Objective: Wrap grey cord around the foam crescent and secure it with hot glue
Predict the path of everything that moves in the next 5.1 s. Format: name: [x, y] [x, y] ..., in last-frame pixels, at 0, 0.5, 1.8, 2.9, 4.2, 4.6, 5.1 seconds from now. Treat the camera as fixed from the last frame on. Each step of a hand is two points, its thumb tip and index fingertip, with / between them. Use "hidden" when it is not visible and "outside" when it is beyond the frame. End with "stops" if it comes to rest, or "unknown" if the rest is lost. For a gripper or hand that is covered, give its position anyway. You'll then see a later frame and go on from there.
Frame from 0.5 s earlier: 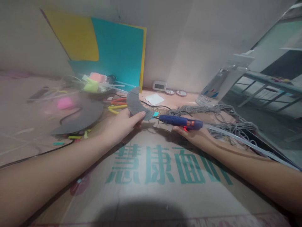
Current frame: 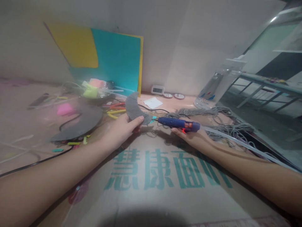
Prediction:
cord-wrapped foam crescent with teal tip: [134, 110] [134, 110] [134, 110] [135, 110] [128, 105] [132, 109] [133, 110]
blue hot glue gun: [179, 125] [180, 123] [181, 122] [167, 85] [164, 95] stops
grey cord: [215, 126] [215, 126] [215, 126] [215, 126] [206, 130] stops

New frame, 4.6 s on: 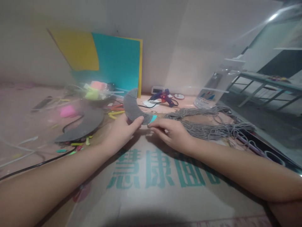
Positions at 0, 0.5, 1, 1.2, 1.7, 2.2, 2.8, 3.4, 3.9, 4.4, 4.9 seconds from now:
cord-wrapped foam crescent with teal tip: [133, 110] [134, 111] [137, 112] [138, 113] [139, 115] [147, 111] [146, 112] [146, 111] [147, 111] [146, 109] [144, 107]
left hand: [143, 118]/[136, 125] [143, 119]/[137, 127] [145, 121]/[138, 130] [146, 122]/[140, 130] [148, 124]/[142, 129] unknown
right hand: [152, 129]/[148, 130] [159, 117]/[158, 119] [159, 118]/[157, 118] [159, 118]/[155, 119] [155, 122]/[157, 126] [154, 122]/[156, 127] [154, 123]/[156, 127] [153, 125]/[156, 127] [154, 124]/[156, 127] [155, 122]/[156, 127] [164, 113]/[161, 112]

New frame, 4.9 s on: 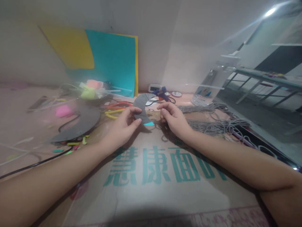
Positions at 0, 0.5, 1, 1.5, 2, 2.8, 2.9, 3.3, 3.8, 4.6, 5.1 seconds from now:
grey cord: [205, 127] [205, 127] [205, 126] [205, 127] [205, 127] [203, 122] [202, 122] [204, 124] stops
left hand: [141, 119]/[141, 112] [141, 119]/[140, 113] [141, 120]/[141, 113] [141, 121]/[141, 113] [141, 120]/[141, 113] [141, 120]/[141, 113] [141, 120]/[141, 113] [141, 120]/[141, 113] [140, 119]/[140, 111] [140, 119]/[141, 111] [144, 119]/[138, 106]
right hand: [160, 110]/[157, 110] [157, 115]/[156, 110] [159, 116]/[155, 111] [157, 116]/[154, 112] [155, 116]/[153, 115] [154, 117]/[151, 117] [153, 117]/[150, 117] [152, 117]/[150, 116] [151, 117]/[149, 117] [151, 118]/[148, 121] [151, 121]/[153, 124]

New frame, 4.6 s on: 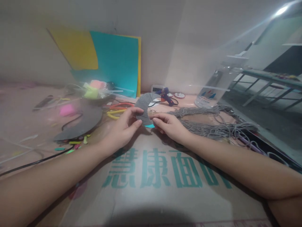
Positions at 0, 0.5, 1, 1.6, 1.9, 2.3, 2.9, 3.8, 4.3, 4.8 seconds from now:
cord-wrapped foam crescent with teal tip: [143, 105] [146, 103] [124, 119] [130, 112] [131, 112] [133, 112] [132, 110] [132, 110] [132, 109] [132, 108]
blue hot glue gun: [164, 94] [164, 94] [164, 94] [164, 94] [164, 94] [164, 94] [164, 94] [161, 92] [172, 108] [171, 129]
left hand: [141, 120]/[142, 112] [145, 121]/[140, 106] [143, 119]/[143, 124] [143, 117]/[139, 130] [142, 117]/[141, 130] [145, 118]/[140, 131] [143, 117]/[139, 129] [143, 117]/[140, 129] [144, 116]/[141, 127] [142, 115]/[137, 127]
right hand: [152, 119]/[150, 122] [152, 123]/[154, 125] [149, 127]/[149, 125] [150, 126]/[150, 130] [151, 122]/[151, 127] [153, 119]/[153, 126] [174, 102]/[177, 104] [162, 100]/[165, 101] [167, 116]/[167, 118] [165, 135]/[170, 136]

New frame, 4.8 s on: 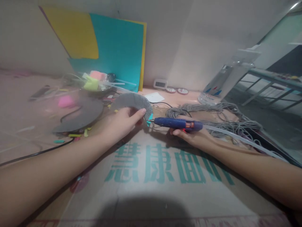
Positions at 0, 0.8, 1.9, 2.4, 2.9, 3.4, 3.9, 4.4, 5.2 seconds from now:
blue hot glue gun: [179, 124] [176, 125] [176, 125] [177, 123] [178, 122] [179, 120] [180, 119] [180, 118] [207, 89]
right hand: [169, 130]/[174, 132] [168, 130]/[174, 130] [167, 130]/[176, 130] [167, 128]/[176, 129] [169, 127]/[177, 127] [169, 125]/[170, 123] [171, 122]/[169, 120] [170, 122]/[169, 119] [194, 91]/[185, 106]

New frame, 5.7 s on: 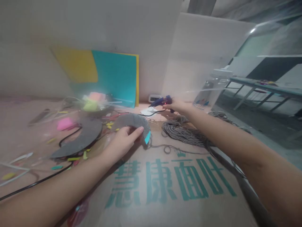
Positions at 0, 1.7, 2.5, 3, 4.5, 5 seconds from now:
cord-wrapped foam crescent with teal tip: [134, 120] [124, 116] [135, 121] [136, 122] [138, 116] [140, 118]
grey cord: [183, 132] [210, 126] [203, 140] stops
left hand: [144, 127]/[139, 139] [137, 123]/[136, 134] [146, 131]/[143, 143] [147, 132]/[142, 143] [147, 139]/[149, 127] [149, 142]/[152, 130]
right hand: [163, 107]/[163, 106] [162, 139]/[156, 130] [156, 134]/[157, 136] [156, 134]/[156, 135] [155, 136]/[156, 135] [155, 133]/[157, 135]

